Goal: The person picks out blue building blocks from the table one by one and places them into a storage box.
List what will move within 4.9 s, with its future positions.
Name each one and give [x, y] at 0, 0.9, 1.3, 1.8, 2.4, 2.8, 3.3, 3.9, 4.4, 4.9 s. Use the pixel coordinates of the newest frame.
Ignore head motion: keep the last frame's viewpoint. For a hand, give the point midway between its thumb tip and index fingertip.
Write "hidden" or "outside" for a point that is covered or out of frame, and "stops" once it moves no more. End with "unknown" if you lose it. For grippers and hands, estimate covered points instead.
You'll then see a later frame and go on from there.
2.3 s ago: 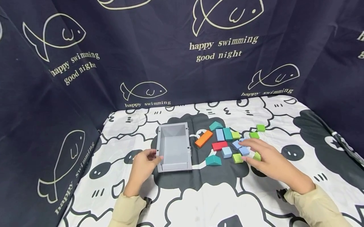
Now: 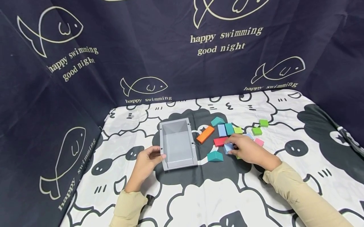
light blue cube block: [229, 148] [225, 146] [222, 142] [214, 136] [189, 134] [177, 134] [170, 139] [171, 142] stops
right hand: [230, 149] [229, 146] [226, 142] [219, 135] [191, 134] [178, 134] [171, 139] [174, 142] stops

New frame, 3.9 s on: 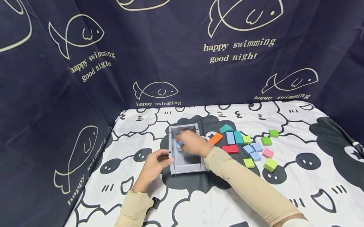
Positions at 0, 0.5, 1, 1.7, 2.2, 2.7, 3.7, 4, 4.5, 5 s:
right hand: [182, 145] [183, 148] [183, 148] [182, 148] [179, 147] [184, 144] [228, 139] [237, 137] [248, 135] [256, 134]

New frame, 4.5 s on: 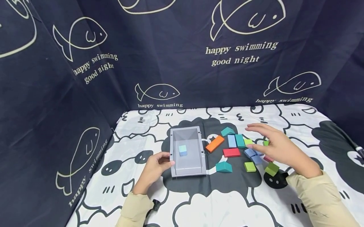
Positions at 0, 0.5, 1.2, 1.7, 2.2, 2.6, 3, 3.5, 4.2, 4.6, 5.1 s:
flat light blue square block: [257, 160] [257, 160] [257, 160] [257, 160] [256, 157] [255, 157] [255, 157] [255, 158] [254, 157] [254, 156] [250, 152]
right hand: [250, 138] [258, 137] [256, 147] [254, 155] [257, 160] [258, 161] [258, 161] [257, 161] [257, 160] [258, 159] [254, 152]

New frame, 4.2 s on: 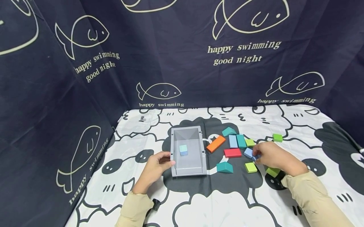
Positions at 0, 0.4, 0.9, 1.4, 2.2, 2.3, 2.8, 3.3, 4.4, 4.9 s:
flat light blue square block: [256, 158] [256, 156] [252, 152] [248, 144] [229, 137] [225, 136] [207, 139] [193, 149] [188, 160] [188, 161]
right hand: [259, 161] [259, 160] [255, 152] [251, 143] [232, 136] [229, 136] [211, 139] [195, 150] [191, 156] [191, 157]

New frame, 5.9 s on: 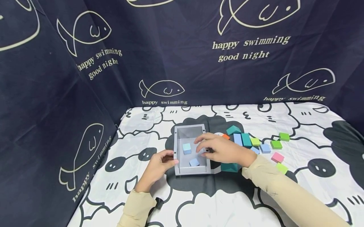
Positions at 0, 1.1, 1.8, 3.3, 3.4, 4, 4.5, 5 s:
long light blue rectangular block: [238, 139] [238, 139] [237, 139] [234, 139] [234, 139] [224, 137] [211, 140] [199, 149]
right hand: [203, 155] [236, 139] [237, 141] [235, 140] [234, 139] [225, 138] [212, 143] [199, 151]

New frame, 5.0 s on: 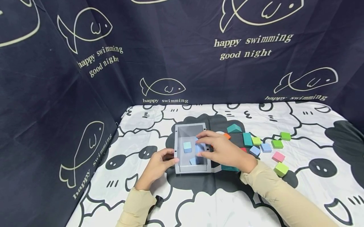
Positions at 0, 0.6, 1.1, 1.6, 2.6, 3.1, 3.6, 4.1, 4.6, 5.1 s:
long light blue rectangular block: [200, 148] [193, 154] [193, 155] [193, 156] [191, 158] [189, 157] hidden hidden hidden hidden
right hand: [200, 150] [193, 157] [192, 159] [194, 159] [193, 159] [191, 154] [190, 150] stops

